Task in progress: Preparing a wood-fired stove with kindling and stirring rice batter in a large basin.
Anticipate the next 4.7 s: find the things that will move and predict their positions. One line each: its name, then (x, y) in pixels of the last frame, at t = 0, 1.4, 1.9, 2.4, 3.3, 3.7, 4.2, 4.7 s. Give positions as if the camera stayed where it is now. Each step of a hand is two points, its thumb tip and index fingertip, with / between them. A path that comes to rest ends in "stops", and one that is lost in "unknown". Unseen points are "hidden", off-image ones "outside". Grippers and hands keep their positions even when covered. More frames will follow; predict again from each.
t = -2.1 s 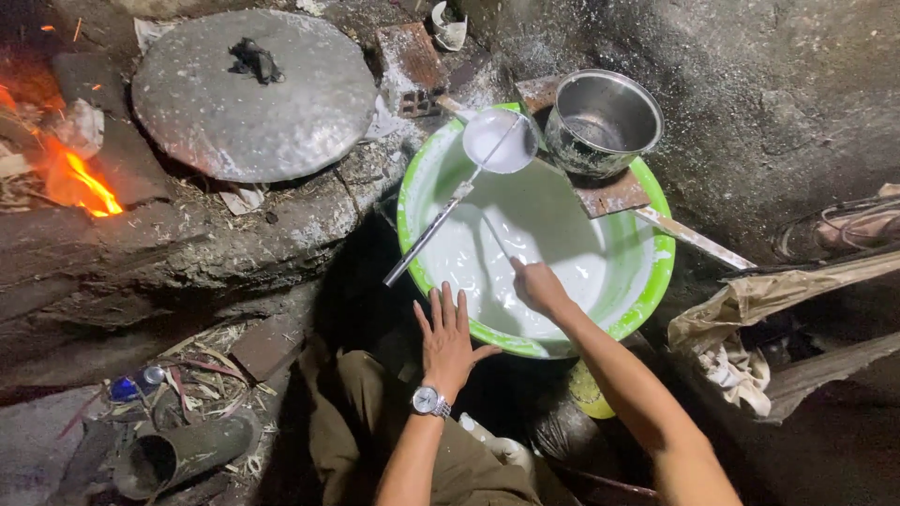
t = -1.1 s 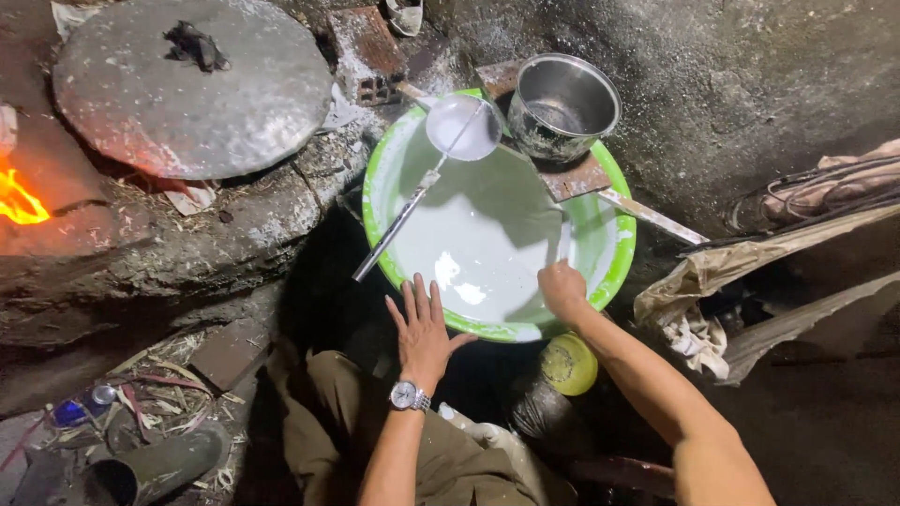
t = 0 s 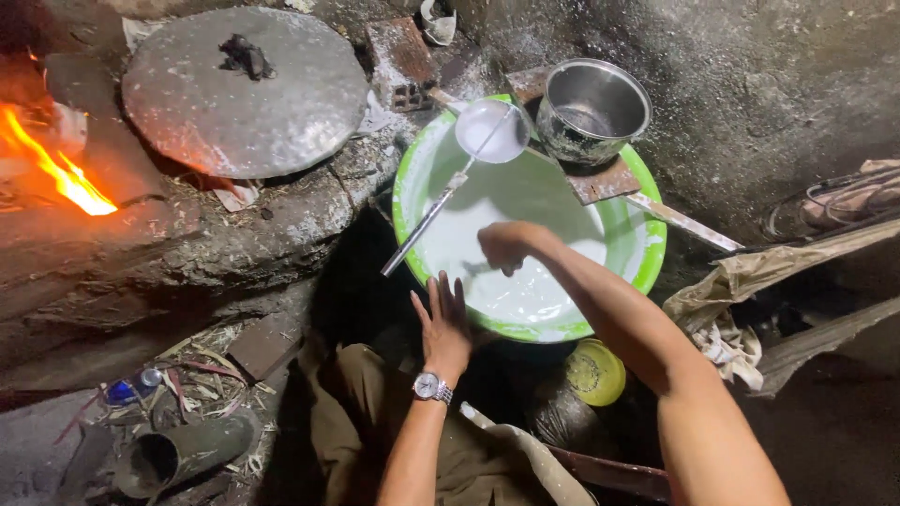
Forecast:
long-handled metal stirring ladle: (495, 261) (485, 242) (500, 249) (566, 217) (470, 254) (533, 205) (588, 250) (516, 285)
right hand: (500, 264)/(501, 270) (513, 280)/(511, 267) (537, 294)/(528, 285) (572, 256)/(573, 259) (494, 287)/(490, 280) (541, 232)/(542, 234) (576, 288)/(576, 291) (551, 283)/(549, 288)

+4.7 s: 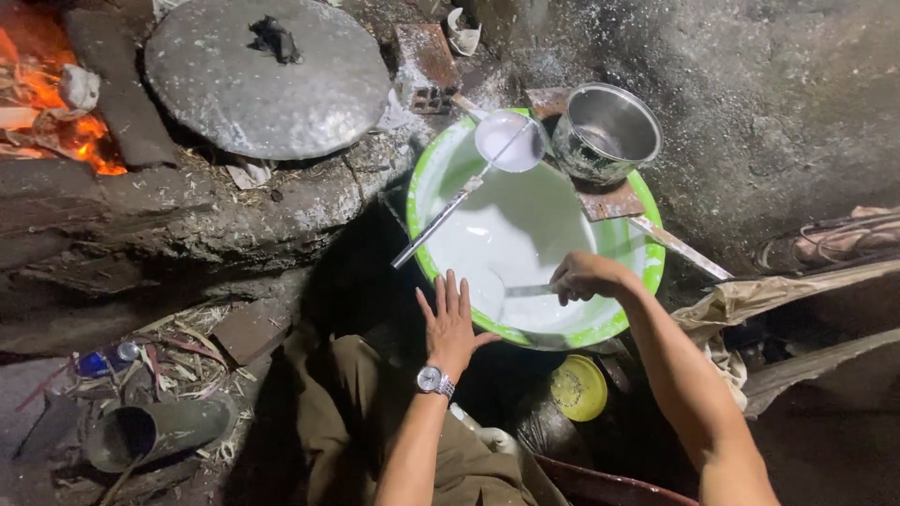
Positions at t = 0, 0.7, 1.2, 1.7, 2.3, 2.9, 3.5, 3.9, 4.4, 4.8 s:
long-handled metal stirring ladle: (523, 291) (502, 230) (501, 278) (546, 300) (536, 231) (580, 288) (522, 243) (522, 217) (493, 239) (496, 277)
right hand: (558, 292)/(555, 297) (514, 250)/(508, 246) (520, 297)/(516, 286) (586, 326)/(580, 315) (554, 259)/(552, 260) (587, 320)/(585, 317) (535, 273)/(532, 268) (520, 237)/(517, 243) (505, 265)/(504, 254) (523, 306)/(516, 292)

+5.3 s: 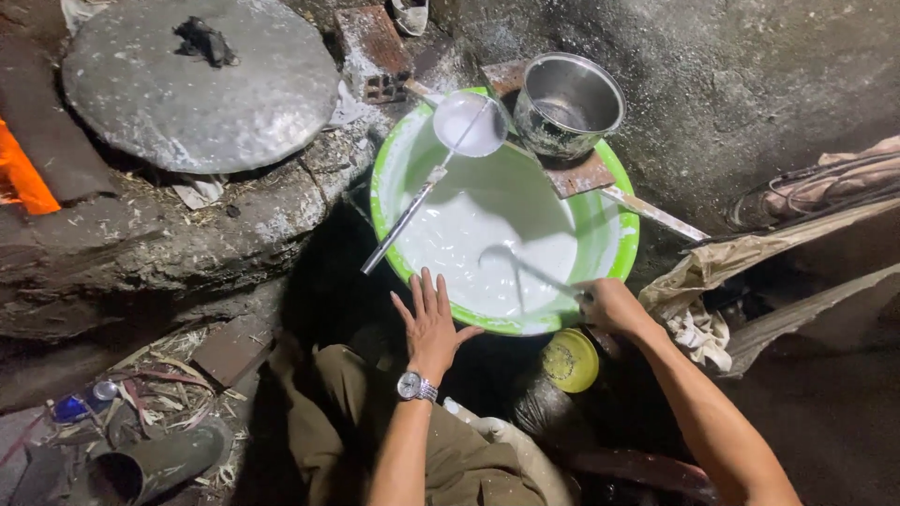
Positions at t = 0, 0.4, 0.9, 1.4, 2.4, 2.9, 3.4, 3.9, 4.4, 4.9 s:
long-handled metal stirring ladle: (536, 273) (537, 231) (506, 212) (472, 213) (479, 274) (460, 227) (490, 190) (466, 194) (456, 235) (500, 286)
right hand: (576, 303)/(569, 296) (553, 244)/(553, 239) (529, 207)/(522, 217) (486, 254)/(480, 241) (491, 286)/(499, 289) (464, 203)/(462, 202) (494, 197)/(490, 193) (472, 201)/(465, 207) (474, 243)/(473, 238) (528, 285)/(520, 280)

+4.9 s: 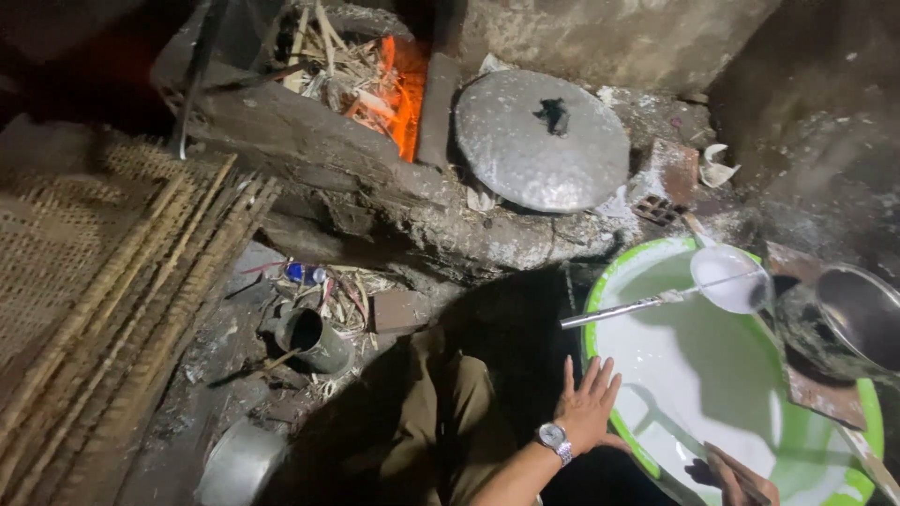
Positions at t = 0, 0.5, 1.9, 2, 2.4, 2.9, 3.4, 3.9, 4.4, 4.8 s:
long-handled metal stirring ladle: (678, 433) (735, 418) (733, 412) (743, 413) (676, 408) (769, 431) (717, 419) (709, 359) (679, 378) (666, 365)
left hand: (633, 451)/(619, 374) (621, 486)/(612, 409) (462, 450)/(452, 415) (459, 448)/(448, 416) (447, 450)/(436, 421) (449, 453)/(440, 424) (483, 454)/(474, 424) (480, 457)/(472, 426) stops
right hand: (713, 455)/(704, 445) (721, 478)/(731, 450) (735, 469)/(744, 447) (727, 478)/(741, 453) (680, 454)/(680, 425) (739, 436)/(743, 443) (720, 418)/(709, 440) (708, 380)/(699, 376) (719, 393)/(702, 391) (672, 409)/(673, 388)

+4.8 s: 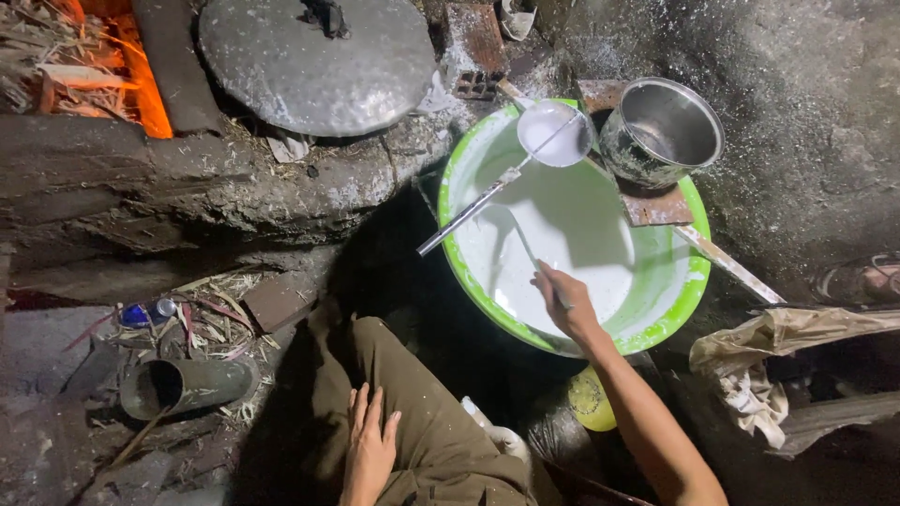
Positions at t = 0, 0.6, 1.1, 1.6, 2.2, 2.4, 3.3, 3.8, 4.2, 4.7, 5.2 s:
long-handled metal stirring ladle: (523, 242) (589, 214) (590, 297) (536, 259) (544, 218) (528, 222) (561, 246) (594, 267) (525, 224) (607, 237) (589, 262)
left hand: (396, 413)/(381, 388) (398, 413)/(382, 388) (419, 404)/(405, 375) (506, 371)/(509, 323) (494, 345)/(505, 307) (493, 345)/(503, 308) (489, 343)/(503, 308) stops
right hand: (541, 280)/(537, 259) (577, 255)/(579, 228) (598, 299)/(605, 309) (564, 241)/(550, 250) (552, 227)/(543, 226) (541, 229)/(531, 229) (574, 267)/(571, 265) (599, 273)/(586, 276) (532, 250)/(530, 236) (581, 274)/(594, 249) (572, 280)/(577, 289)

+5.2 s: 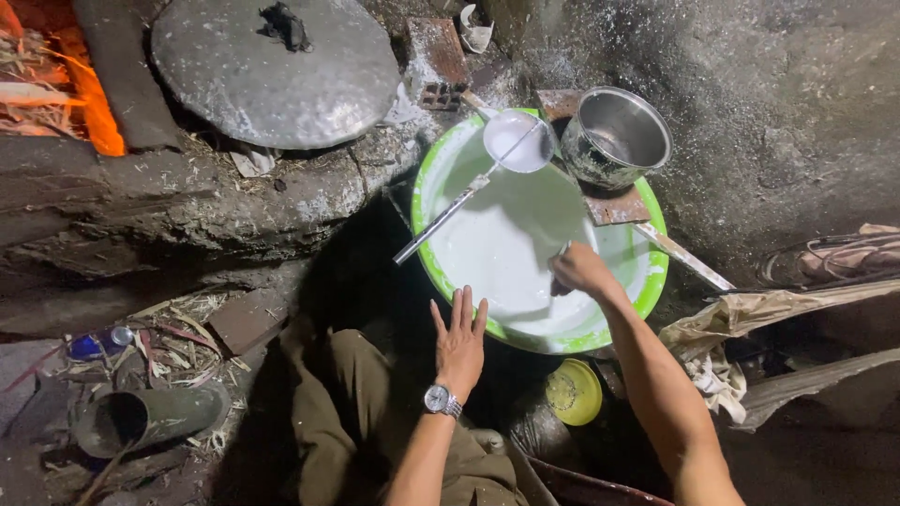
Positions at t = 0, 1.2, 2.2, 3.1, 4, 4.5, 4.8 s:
long-handled metal stirring ladle: (561, 256) (501, 236) (526, 247) (585, 235) (524, 232) (507, 223) (502, 247)
right hand: (547, 274)/(552, 283) (523, 241)/(511, 244) (546, 280)/(542, 266) (570, 268)/(575, 253) (538, 247)/(535, 243) (519, 231)/(514, 229) (527, 252)/(517, 251)

